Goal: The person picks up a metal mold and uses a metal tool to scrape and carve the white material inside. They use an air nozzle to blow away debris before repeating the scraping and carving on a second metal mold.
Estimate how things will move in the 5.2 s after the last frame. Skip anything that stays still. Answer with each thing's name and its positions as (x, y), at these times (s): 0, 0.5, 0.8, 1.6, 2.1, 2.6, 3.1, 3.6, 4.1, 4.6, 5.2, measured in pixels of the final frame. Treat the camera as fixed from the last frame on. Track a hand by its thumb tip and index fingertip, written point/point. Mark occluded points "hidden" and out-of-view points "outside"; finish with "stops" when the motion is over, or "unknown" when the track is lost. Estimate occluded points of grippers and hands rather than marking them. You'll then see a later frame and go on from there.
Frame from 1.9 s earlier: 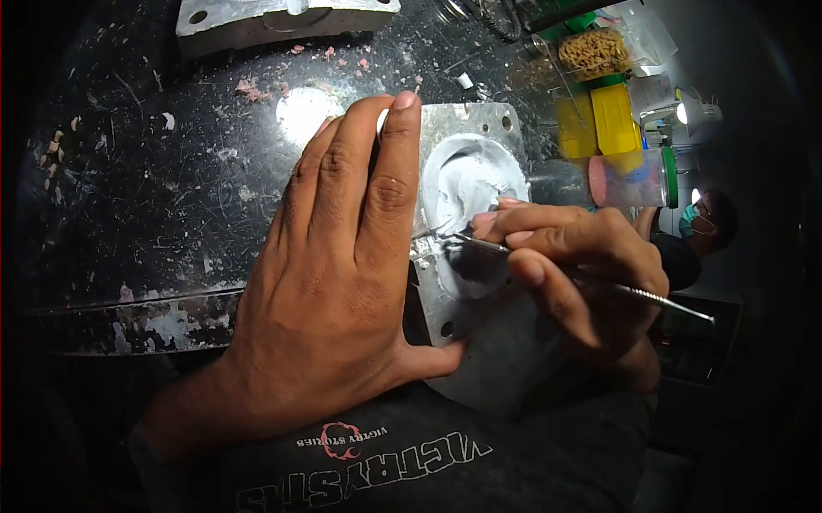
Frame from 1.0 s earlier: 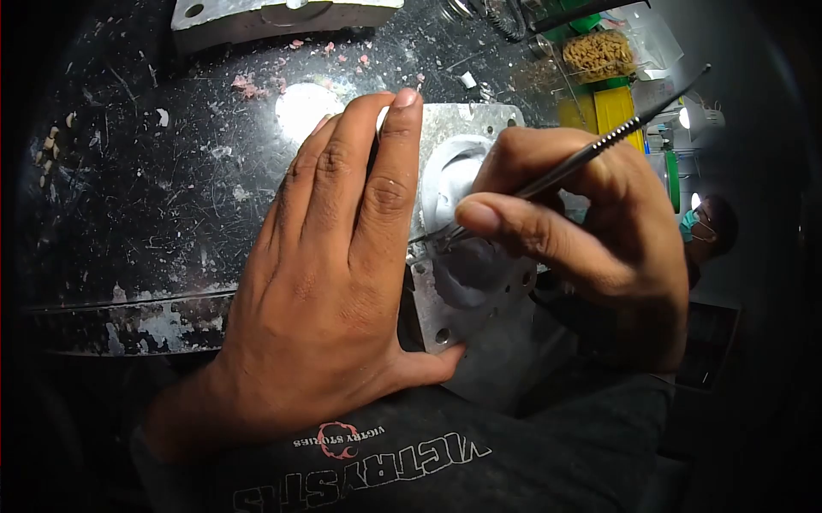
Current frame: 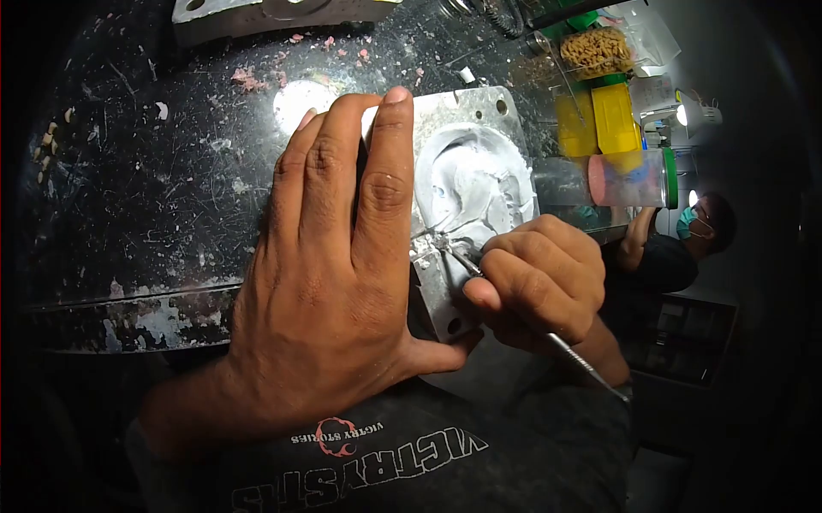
square metal mold with white plaster: (452, 205) (465, 208) (487, 235) (475, 229) (474, 226) (471, 218) (472, 228) (470, 230) (477, 227) (479, 229) (480, 216)
double-ended metal carving tool: (539, 326) (599, 280) (570, 333) (567, 328) (582, 271) (566, 250) (542, 334) (570, 322) (586, 266) (570, 266) (594, 278)
left hand: (451, 336)/(417, 92) (432, 323)/(382, 138) (427, 331)/(510, 121) (406, 296)/(521, 145) (418, 297)/(501, 135) (428, 290)/(495, 126) (424, 302)/(483, 143) (424, 296)/(480, 136) (439, 289)/(491, 141) (428, 287)/(492, 126) (431, 288)/(476, 124)
right hand: (446, 267)/(479, 263) (555, 273)/(573, 237) (517, 333)/(544, 302) (489, 332)/(520, 296) (504, 302)/(503, 282) (513, 276)/(501, 261) (519, 334)/(531, 304) (536, 327)/(554, 299) (551, 281)/(553, 270) (518, 305)/(517, 275) (567, 322)/(579, 261)

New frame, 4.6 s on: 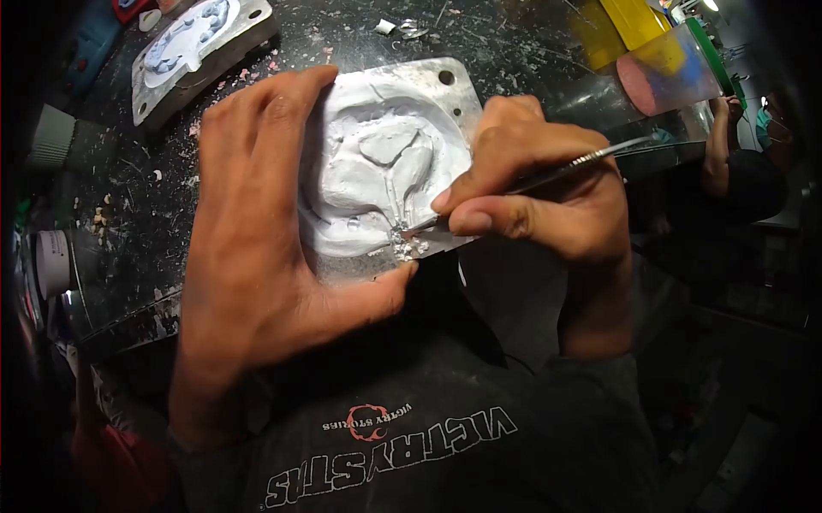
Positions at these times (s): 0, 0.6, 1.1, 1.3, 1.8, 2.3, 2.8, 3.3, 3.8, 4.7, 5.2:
square metal mold with white plaster: (385, 169) (381, 155) (384, 167) (377, 161) (368, 161) (370, 160) (390, 150) (380, 155) (387, 151) (382, 150) (380, 149)
double-ended metal carving tool: (537, 181) (581, 191) (523, 200) (517, 195) (469, 204) (461, 207) (486, 197) (466, 201) (478, 196) (448, 184) (482, 178)
left hand: (367, 246)/(328, 66) (375, 247)/(297, 78) (335, 266)/(352, 66) (349, 251)/(340, 64) (360, 229)/(312, 62) (374, 219)/(321, 70) (378, 221)/(318, 71) (382, 222)/(318, 66) (368, 227)/(318, 61) unknown
right hand: (452, 250)/(458, 211) (546, 267)/(549, 171) (519, 220)/(505, 148) (548, 238)/(479, 197) (540, 221)/(505, 201) (530, 237)/(499, 200) (521, 211)/(521, 197) (535, 238)/(511, 205) (499, 209)/(495, 199) (504, 194)/(506, 188) (507, 190)/(519, 179)

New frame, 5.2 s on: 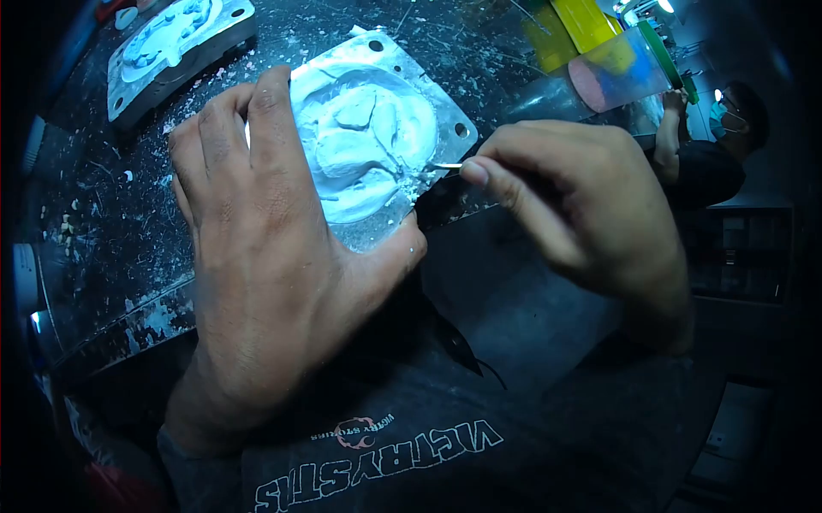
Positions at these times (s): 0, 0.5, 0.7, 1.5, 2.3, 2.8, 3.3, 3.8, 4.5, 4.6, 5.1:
double-ended metal carving tool: (452, 167) (437, 174) (427, 176) (436, 158) (425, 160) (427, 155) (421, 155) (428, 149) (551, 183) (541, 205) (537, 198)
left hand: (355, 213)/(286, 66) (344, 190)/(278, 68) (369, 200)/(298, 60) (356, 207)/(289, 69) (359, 207)/(299, 63) (351, 213)/(306, 60) (363, 217)/(304, 69) (343, 213)/(309, 57) (341, 250)/(330, 59) (341, 250)/(331, 57) (330, 239)/(331, 51)
right hand: (476, 175)/(485, 166) (465, 191)/(491, 197) (464, 185)/(483, 192) (465, 167)/(478, 157) (457, 163)/(458, 155) (451, 148)/(459, 137) (432, 144)/(458, 122) (445, 144)/(448, 163) (579, 192)/(526, 160) (507, 208)/(508, 155) (460, 196)/(447, 175)

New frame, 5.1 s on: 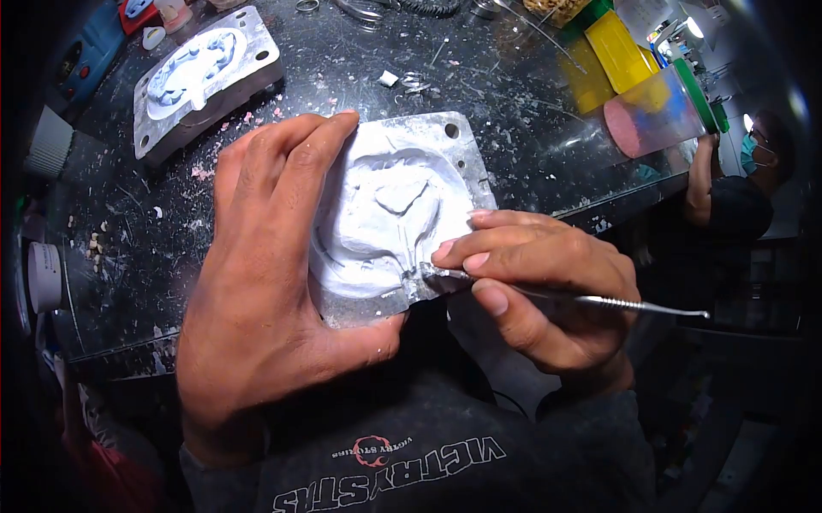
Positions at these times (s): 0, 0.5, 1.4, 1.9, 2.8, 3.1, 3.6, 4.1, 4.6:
double-ended metal carving tool: (559, 296) (561, 296) (565, 331) (571, 230) (568, 253) (567, 295) (560, 266) (594, 221) (549, 276)
left hand: (355, 307)/(355, 119) (360, 305)/(357, 121) (363, 301)/(349, 120) (371, 300)/(348, 120) (377, 300)/(356, 122) (379, 294)/(353, 119) (368, 300)/(357, 116) (360, 321)/(369, 126) (348, 324)/(375, 124)
right hand: (483, 287)/(471, 269) (458, 291)/(458, 267) (461, 301)/(460, 279) (488, 260)/(474, 243) (506, 281)/(502, 247) (467, 289)/(465, 260) (477, 287)/(467, 262) (571, 206)/(570, 170) (503, 309)/(508, 269)

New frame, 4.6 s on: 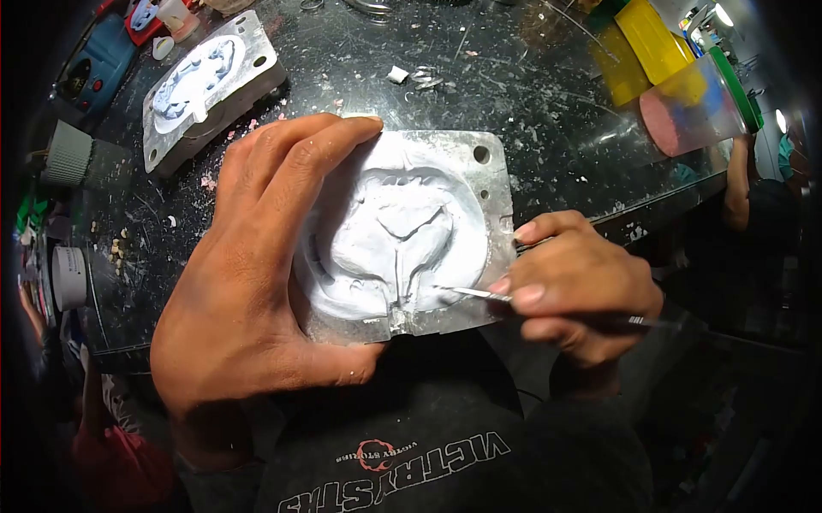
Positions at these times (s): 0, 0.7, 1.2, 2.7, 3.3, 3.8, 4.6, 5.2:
double-ended metal carving tool: (559, 309) (568, 365) (577, 350) (622, 227) (546, 331) (539, 371) (536, 278) (556, 344)
left hand: (346, 340)/(367, 134) (371, 314)/(343, 129) (379, 313)/(334, 124) (365, 339)/(361, 129) (371, 331)/(352, 129) unknown
right hand: (503, 341)/(510, 300) (468, 370)/(491, 312) (447, 347)/(471, 296) (608, 236)/(616, 189) (487, 363)/(492, 314) (474, 341)/(474, 340) (463, 315)/(468, 292) (518, 347)/(526, 319)

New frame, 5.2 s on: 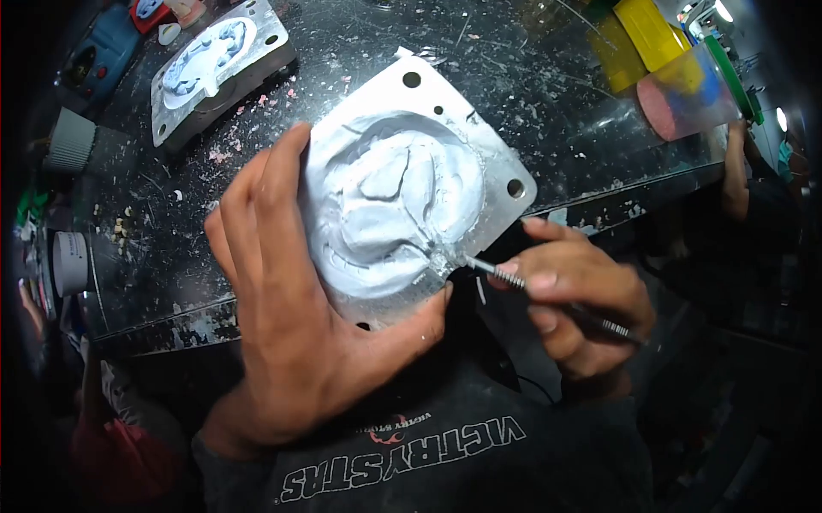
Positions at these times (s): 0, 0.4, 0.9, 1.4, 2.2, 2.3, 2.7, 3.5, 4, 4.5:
square metal mold with white plaster: (396, 195) (391, 205) (390, 199) (389, 200) (392, 197) (390, 198) (391, 200) (399, 200) (418, 202) (419, 201)
double-ended metal carving tool: (559, 303) (524, 338) (536, 325) (498, 337) (532, 340) (538, 341) (519, 352) (579, 315) (566, 330) (589, 274)
left hand: (385, 285)/(316, 123) (403, 287)/(283, 148) (394, 286)/(295, 136) (408, 288)/(309, 138) (393, 280)/(305, 133) (392, 280)/(306, 131) (412, 278)/(304, 132) (400, 281)/(319, 121) (386, 291)/(363, 104) (386, 286)/(362, 104)
right hand: (521, 309)/(529, 275) (482, 339)/(500, 326) (490, 328)/(515, 307) (451, 328)/(481, 313) (473, 336)/(495, 314) (472, 332)/(496, 308) (466, 318)/(490, 305) (509, 316)/(526, 277) (477, 305)/(491, 284) (513, 285)/(508, 250)

